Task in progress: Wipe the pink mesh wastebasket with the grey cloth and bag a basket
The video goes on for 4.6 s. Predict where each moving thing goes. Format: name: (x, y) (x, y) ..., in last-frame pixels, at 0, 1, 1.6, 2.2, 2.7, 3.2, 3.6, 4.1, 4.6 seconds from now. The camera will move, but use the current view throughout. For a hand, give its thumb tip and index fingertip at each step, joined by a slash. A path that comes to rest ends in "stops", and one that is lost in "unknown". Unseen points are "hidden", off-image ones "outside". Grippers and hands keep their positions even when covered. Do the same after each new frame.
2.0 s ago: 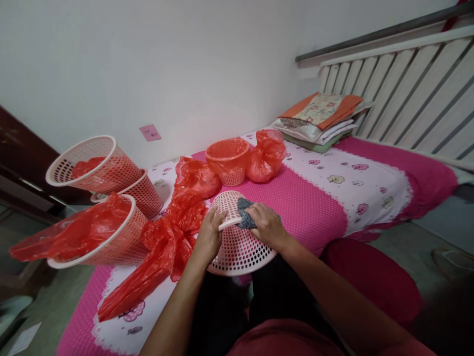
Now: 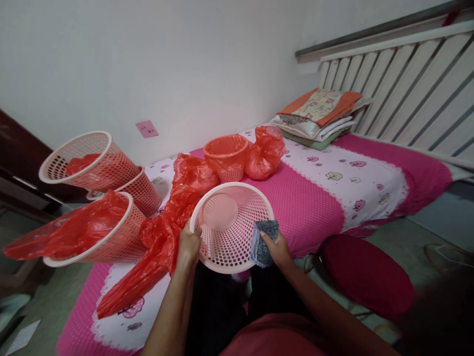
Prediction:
pink mesh wastebasket: (231, 226) (236, 207) (236, 207) (232, 213) (226, 200) (224, 199) (222, 199) (223, 197) (219, 205)
grey cloth: (263, 242) (265, 235) (264, 232) (262, 238) (252, 215) (248, 208) (245, 205) (249, 209) (253, 208)
right hand: (261, 232)/(263, 228) (261, 229)/(260, 228) (262, 221)/(263, 221) (260, 226)/(259, 225) (251, 205)/(252, 206) (248, 200)/(249, 200) (245, 196)/(246, 197) (247, 199)/(248, 200) (249, 199)/(250, 202)

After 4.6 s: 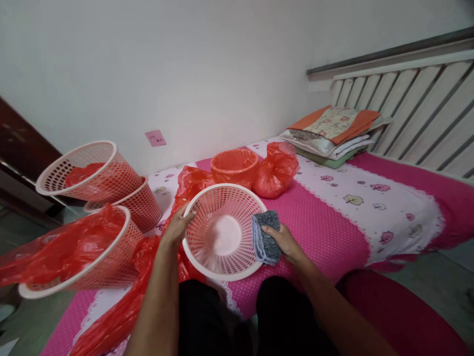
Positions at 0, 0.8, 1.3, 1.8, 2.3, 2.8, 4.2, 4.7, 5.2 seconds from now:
pink mesh wastebasket: (225, 231) (234, 245) (237, 255) (238, 250) (236, 248) (236, 249) (242, 246) stops
grey cloth: (265, 237) (264, 194) (214, 213) (243, 202) (268, 223) (277, 251) (213, 248) (245, 272) (233, 250)
left hand: (200, 211)/(199, 205) (203, 226)/(211, 208) (212, 229)/(217, 223) (206, 232)/(216, 210) (207, 229)/(215, 211) (208, 230)/(216, 211) (212, 217)/(217, 209) (213, 219)/(217, 209) (216, 228)/(221, 211)
right hand: (260, 227)/(261, 228) (266, 203)/(264, 192) (213, 217)/(202, 210) (252, 206)/(240, 193) (270, 224)/(270, 210) (281, 243)/(281, 235) (213, 261)/(206, 245) (250, 283)/(251, 284) unknown

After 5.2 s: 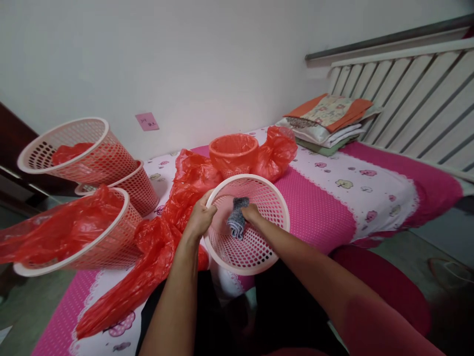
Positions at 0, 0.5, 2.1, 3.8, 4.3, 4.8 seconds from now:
grey cloth: (234, 228) (226, 218) (224, 235) (245, 244) (226, 227) hidden

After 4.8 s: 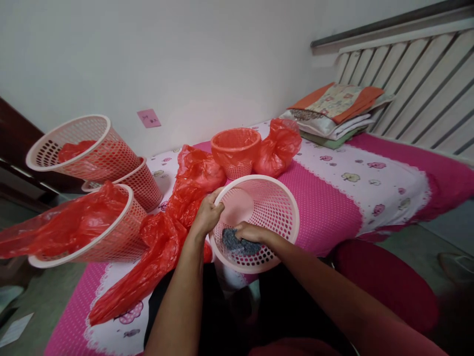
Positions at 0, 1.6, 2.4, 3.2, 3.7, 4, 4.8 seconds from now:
pink mesh wastebasket: (253, 222) (251, 212) stops
grey cloth: hidden (247, 202) (224, 196) (252, 217) (232, 198) (223, 204) (222, 233)
left hand: (224, 206)/(232, 188) (218, 207)/(223, 189) (221, 205)/(222, 188) (220, 197)/(221, 188) (218, 208)/(222, 190) (220, 208)/(223, 191) (221, 198)/(221, 190)

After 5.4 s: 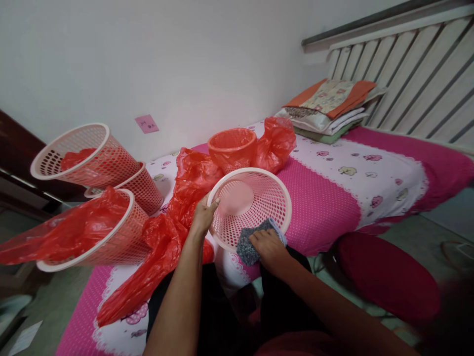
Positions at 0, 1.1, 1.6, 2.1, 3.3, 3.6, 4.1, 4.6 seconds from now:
grey cloth: (254, 241) (239, 194) (227, 204) (226, 206) (229, 209) (229, 210) (231, 235) (263, 268)
left hand: (222, 197)/(221, 190) (222, 198)/(220, 190) (223, 199)/(222, 190) (221, 199)/(219, 190) (222, 210)/(228, 196) (222, 210)/(228, 197) (222, 208)/(226, 193) (223, 206)/(227, 195)
right hand: (257, 249)/(252, 245) (235, 197)/(235, 192) (222, 199)/(223, 202) (220, 208)/(221, 204) unknown

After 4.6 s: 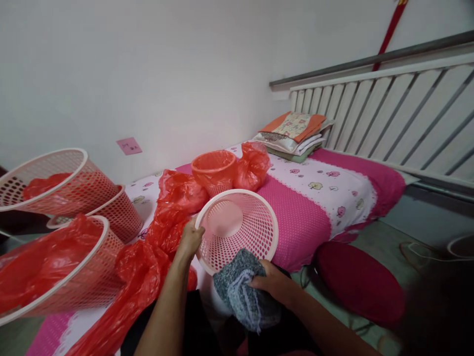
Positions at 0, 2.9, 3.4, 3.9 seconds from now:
grey cloth: (244, 290) hidden hidden (232, 261)

